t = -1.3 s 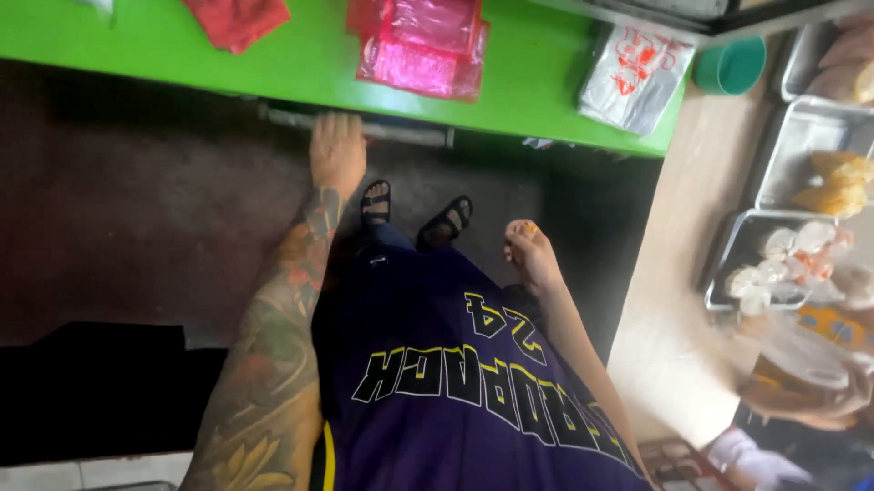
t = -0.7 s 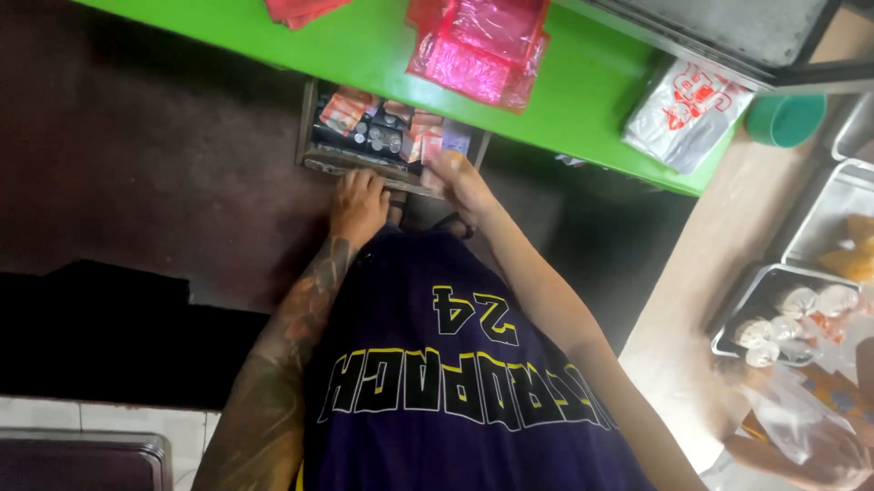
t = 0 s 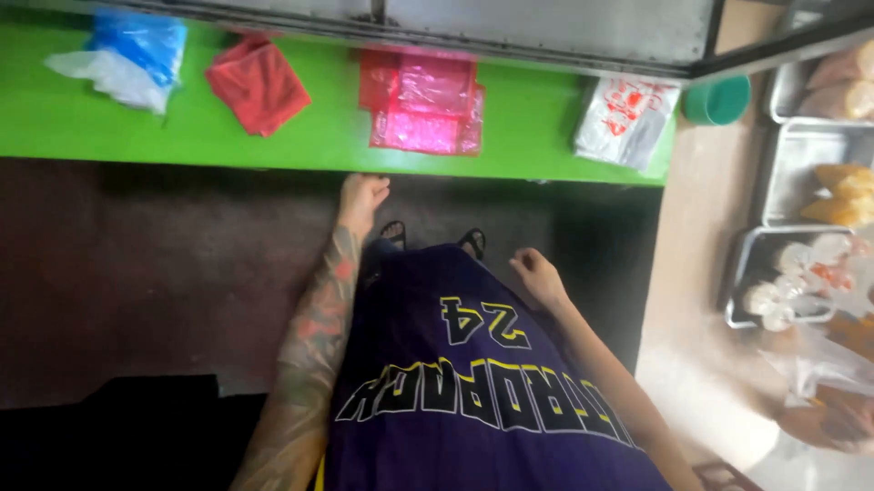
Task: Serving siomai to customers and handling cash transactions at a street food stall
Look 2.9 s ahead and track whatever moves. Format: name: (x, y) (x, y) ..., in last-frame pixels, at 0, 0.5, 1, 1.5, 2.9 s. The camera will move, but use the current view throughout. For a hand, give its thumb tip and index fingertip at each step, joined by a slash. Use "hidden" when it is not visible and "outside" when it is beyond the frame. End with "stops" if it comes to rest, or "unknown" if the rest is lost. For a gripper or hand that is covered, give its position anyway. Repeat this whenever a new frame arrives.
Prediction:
red cloth: (258, 85) (253, 72) (549, 117) (561, 125) (690, 153)
left hand: (384, 186)/(380, 185) (268, 104)/(261, 87) (530, 144)/(545, 114) (534, 158)/(544, 132) (733, 287)/(747, 275)
right hand: (510, 262)/(515, 258) (502, 253)/(507, 244) (542, 302)/(541, 302) (557, 312)/(556, 312) (800, 402)/(791, 400)

